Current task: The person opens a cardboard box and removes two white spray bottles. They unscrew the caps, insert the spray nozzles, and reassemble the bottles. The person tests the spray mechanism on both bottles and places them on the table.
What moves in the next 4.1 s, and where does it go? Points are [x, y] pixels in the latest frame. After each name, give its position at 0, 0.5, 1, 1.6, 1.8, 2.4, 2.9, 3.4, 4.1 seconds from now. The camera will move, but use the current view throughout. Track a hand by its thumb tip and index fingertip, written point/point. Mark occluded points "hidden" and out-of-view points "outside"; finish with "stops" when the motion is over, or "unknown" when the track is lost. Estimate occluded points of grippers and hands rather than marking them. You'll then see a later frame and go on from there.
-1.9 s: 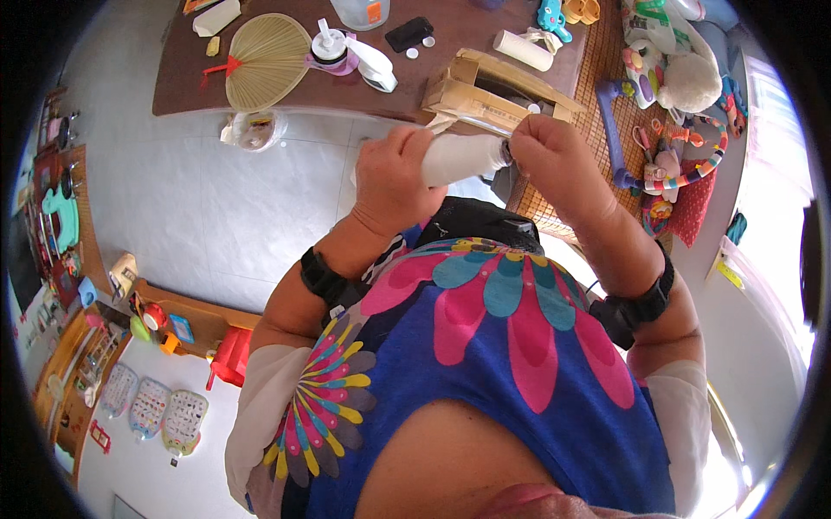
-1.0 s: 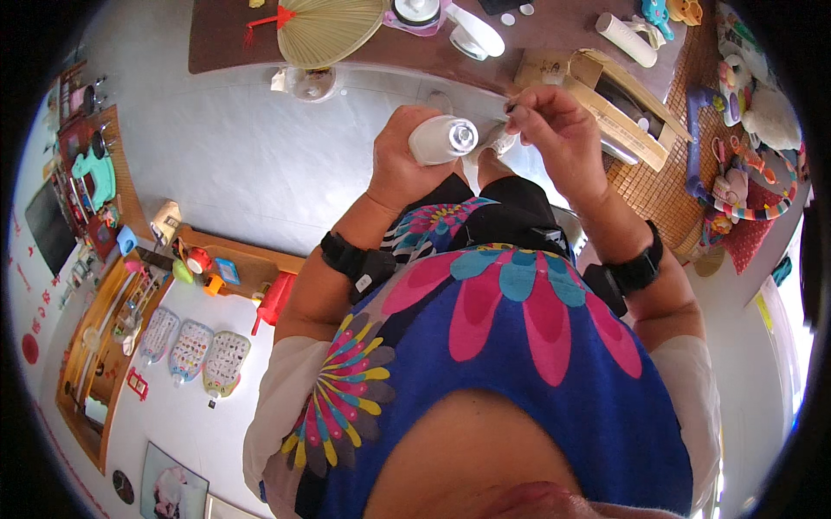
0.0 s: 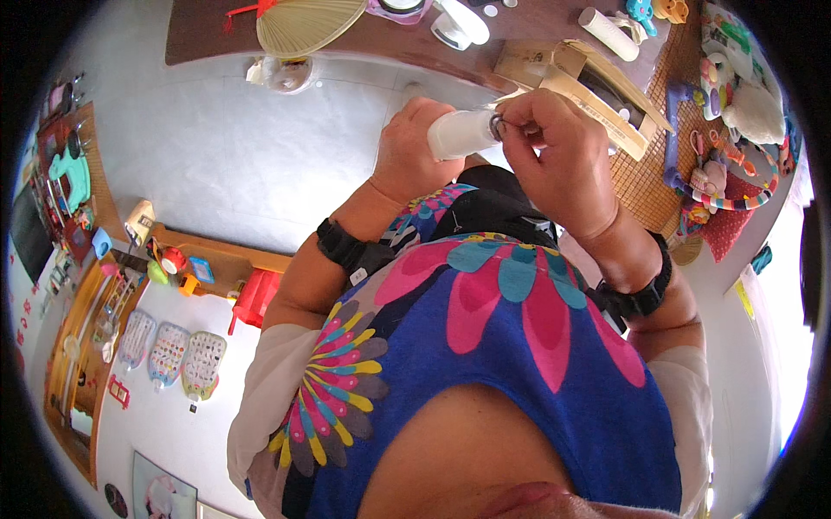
white plastic bottle: [452, 135] [419, 136] [399, 134] [497, 148] [541, 151] [557, 138] [556, 131] [566, 125] [568, 134]
white trigger spray nozzle with tube: hidden hidden hidden hidden hidden hidden [660, 166] [757, 362] [718, 388]
small dark foil seal: [500, 126] [529, 35] hidden hidden hidden hidden hidden hidden hidden
left hand: [460, 146]/[457, 116] [437, 145]/[425, 116] [418, 149]/[407, 116] [500, 166]/[514, 134] [533, 158]/[555, 132] [547, 145]/[566, 125] [543, 140]/[564, 119] [557, 142]/[584, 113] [553, 140]/[579, 115]
right hand: [505, 126]/[509, 116] [534, 38]/[535, 27] [596, 75]/[598, 71] [612, 120]/[610, 115] [613, 133]/[612, 123] [623, 124]/[621, 116] [685, 166]/[695, 161] [739, 339]/[708, 319] [685, 395]/[650, 376]

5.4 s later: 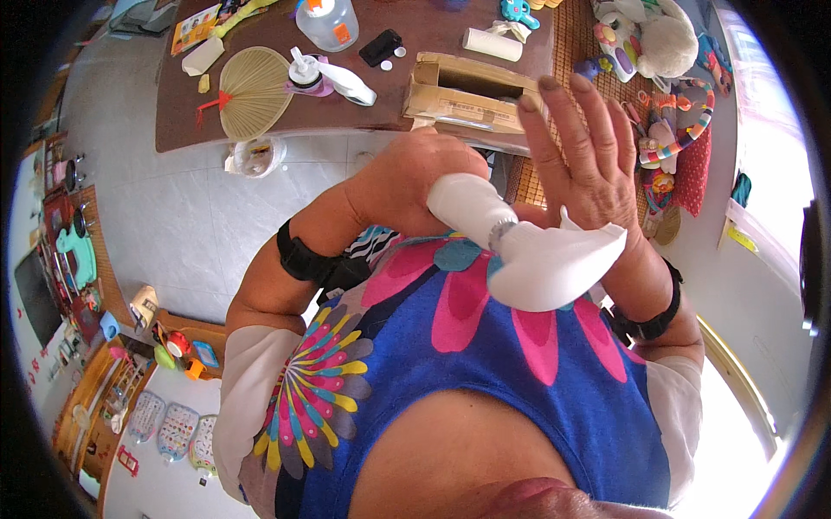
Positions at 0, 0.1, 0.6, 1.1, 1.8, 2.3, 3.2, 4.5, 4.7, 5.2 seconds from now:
white plastic bottle: [457, 202] [461, 209] [494, 157] [498, 163] [479, 152] [478, 164] [490, 159] [493, 156] [493, 151] [494, 144]
white trigger spray nozzle with tube: [551, 263] [562, 260] [615, 180] [616, 185] [601, 167] [591, 209] [615, 184] [627, 190] [629, 174] [620, 197]
left hand: [464, 222]/[485, 183] [464, 232]/[491, 193] [490, 183]/[511, 144] [485, 186]/[511, 157] [459, 182]/[484, 147] [450, 205]/[486, 175] [462, 188]/[494, 160] [460, 186]/[508, 158] [469, 187]/[511, 159] [469, 179]/[503, 151]
right hand: [524, 184]/[524, 110] [541, 194]/[551, 109] [600, 235]/[615, 147] [608, 219]/[618, 156] [624, 228]/[617, 108] [599, 214]/[598, 155] [602, 219]/[632, 150] [606, 219]/[633, 123] [635, 191]/[649, 111] [630, 194]/[642, 130]

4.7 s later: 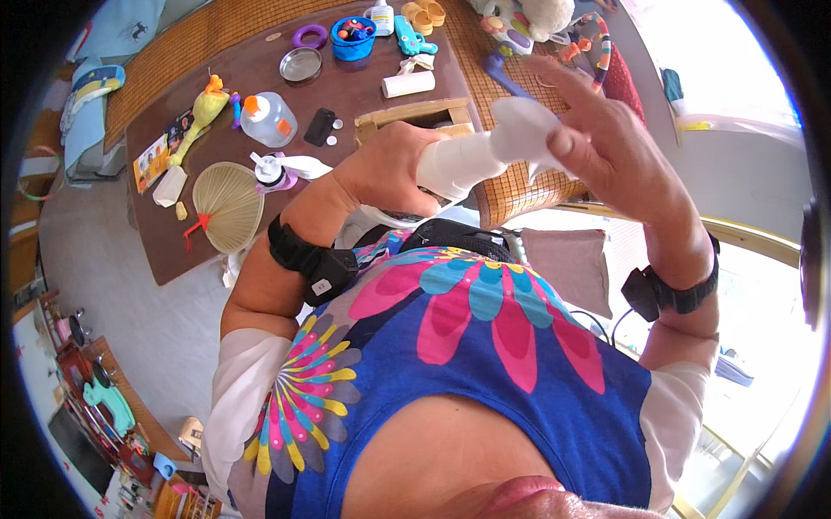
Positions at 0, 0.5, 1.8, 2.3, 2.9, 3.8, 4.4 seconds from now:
white plastic bottle: [441, 169] [440, 164] [441, 162] [435, 142] [441, 141] [441, 121] [495, 71]
white trigger spray nozzle with tube: [526, 131] [533, 149] [521, 114] [515, 100] [523, 134] [506, 25] outside
left hand: [437, 202]/[457, 168] [434, 197]/[448, 166] [436, 188]/[452, 159] [430, 170]/[436, 138] [419, 162]/[422, 129] [456, 146]/[462, 105] outside
right hand: [529, 138]/[522, 81] [541, 144]/[520, 98] [546, 93]/[525, 50] [519, 103]/[518, 91] [504, 136]/[494, 113] [482, 163]/[458, 80] [463, 133]/[473, 94]

